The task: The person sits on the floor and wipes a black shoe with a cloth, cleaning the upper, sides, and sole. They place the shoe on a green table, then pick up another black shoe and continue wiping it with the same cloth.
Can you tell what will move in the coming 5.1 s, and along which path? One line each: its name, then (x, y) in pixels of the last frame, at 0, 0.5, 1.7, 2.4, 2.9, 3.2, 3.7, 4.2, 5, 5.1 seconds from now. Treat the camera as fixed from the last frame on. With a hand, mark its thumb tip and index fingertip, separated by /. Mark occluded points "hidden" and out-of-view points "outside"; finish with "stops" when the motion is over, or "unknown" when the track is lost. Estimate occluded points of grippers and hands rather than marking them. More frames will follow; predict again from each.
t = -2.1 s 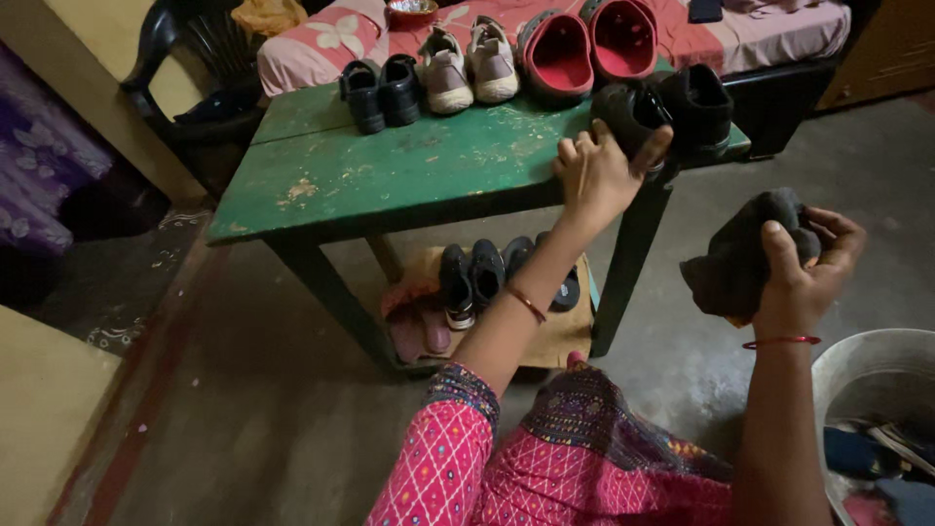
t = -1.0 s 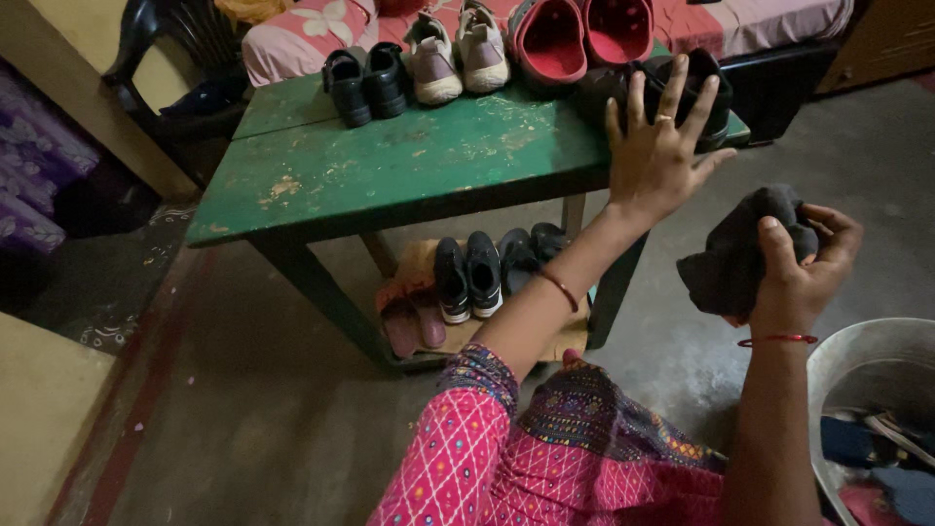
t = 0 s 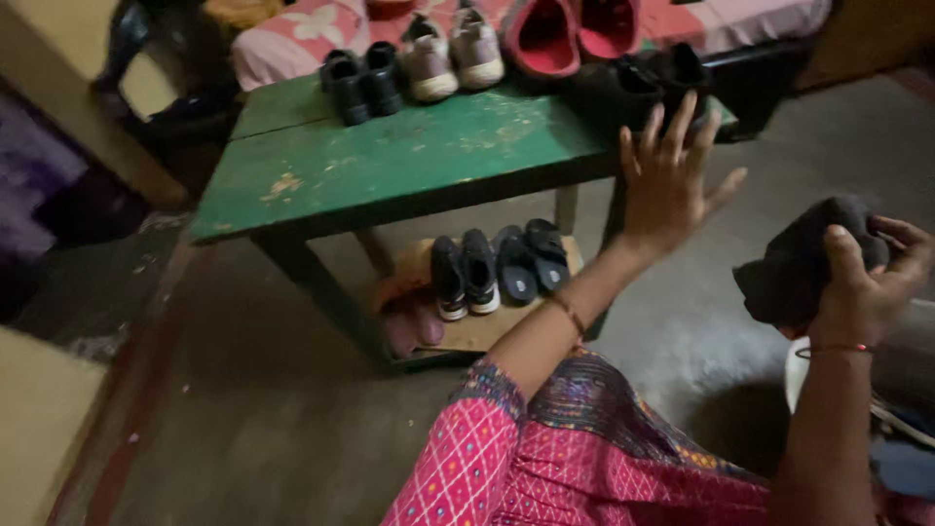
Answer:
grey cloth with orange trim: (798, 263) (832, 341) (865, 378) (800, 331) (770, 359) (780, 321) (790, 332) (787, 333) (778, 334) (777, 337)
left hand: (740, 176)/(711, 118) (839, 355)/(830, 334) (812, 314)/(832, 327) (743, 297)/(808, 330) (721, 315)/(778, 354) (735, 270)/(787, 300) (765, 340)/(802, 340) (781, 331)/(798, 343) (762, 309)/(777, 320) (761, 307)/(775, 323)
right hand: (830, 242)/(877, 229) (869, 332)/(889, 317) outside (772, 360)/(814, 358) (788, 360)/(804, 340) (760, 384)/(755, 360) (799, 357)/(825, 326) (807, 350)/(819, 325) (808, 376)/(800, 343) (812, 380)/(803, 348)

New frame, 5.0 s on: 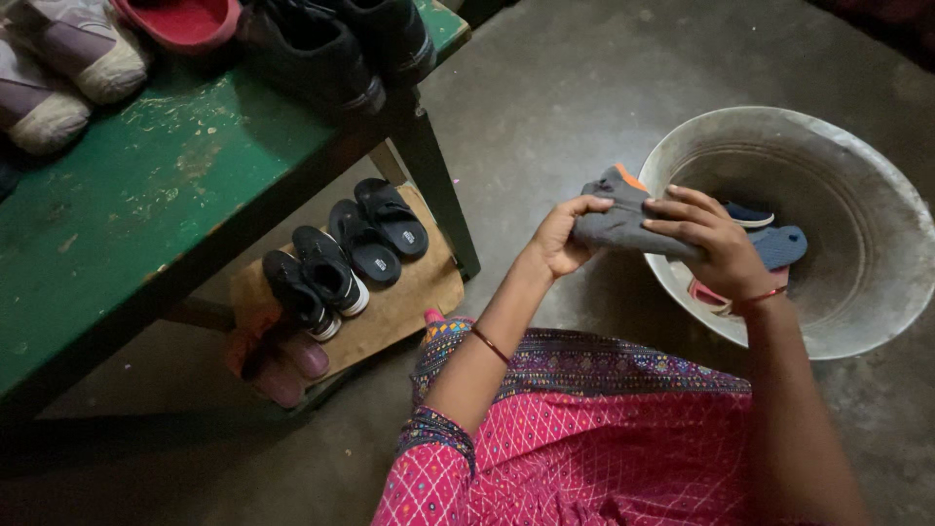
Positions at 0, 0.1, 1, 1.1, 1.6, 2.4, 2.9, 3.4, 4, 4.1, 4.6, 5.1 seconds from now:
grey cloth with orange trim: (625, 218) (625, 220) (655, 213) (655, 217) (656, 203) (671, 215) (646, 233) (664, 193) (690, 200) (684, 196) (619, 215) (635, 189)
left hand: (603, 197)/(620, 198) (601, 193)/(619, 200) (628, 200)/(599, 153) (628, 201)/(618, 161) (617, 233)/(627, 172) (627, 189)/(638, 205) (639, 198)/(634, 226) (608, 187)/(624, 188) (660, 218)/(648, 178) (675, 224)/(655, 175) (646, 203)/(642, 199) (639, 205)/(626, 198)
right hand: (664, 249)/(646, 225) (668, 250)/(649, 226) (691, 230)/(709, 175) (676, 248)/(680, 196) (677, 241)/(678, 191) (711, 216)/(705, 205) (619, 267)/(671, 195) (721, 204)/(691, 206) (704, 208)/(704, 203) (685, 219)/(696, 200) (651, 222)/(631, 211) (656, 214)/(650, 210)

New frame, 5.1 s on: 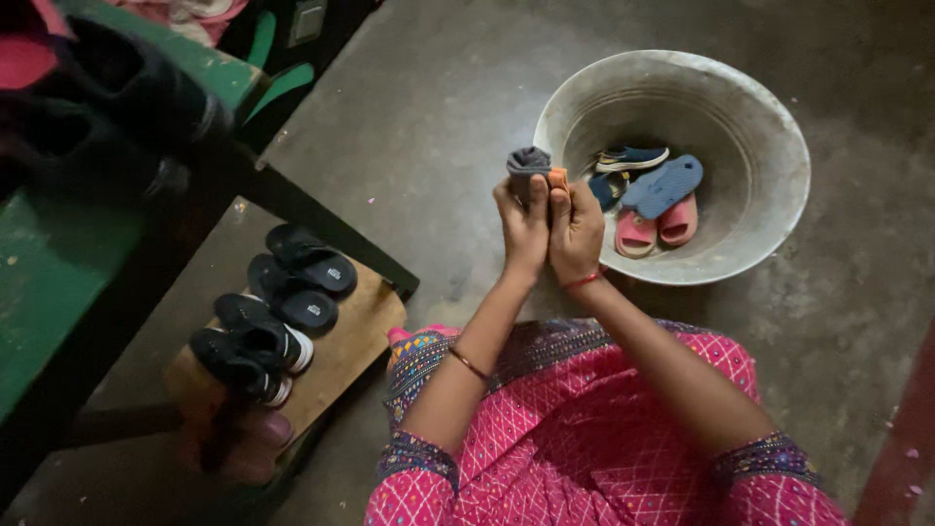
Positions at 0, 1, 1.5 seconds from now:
grey cloth with orange trim: (533, 169) (533, 179) (645, 169)
left hand: (542, 183)/(532, 178) (528, 178)/(546, 174) (503, 171)/(512, 178)
right hand: (555, 190)/(552, 186) (537, 205)/(563, 163) (628, 166)/(650, 167)

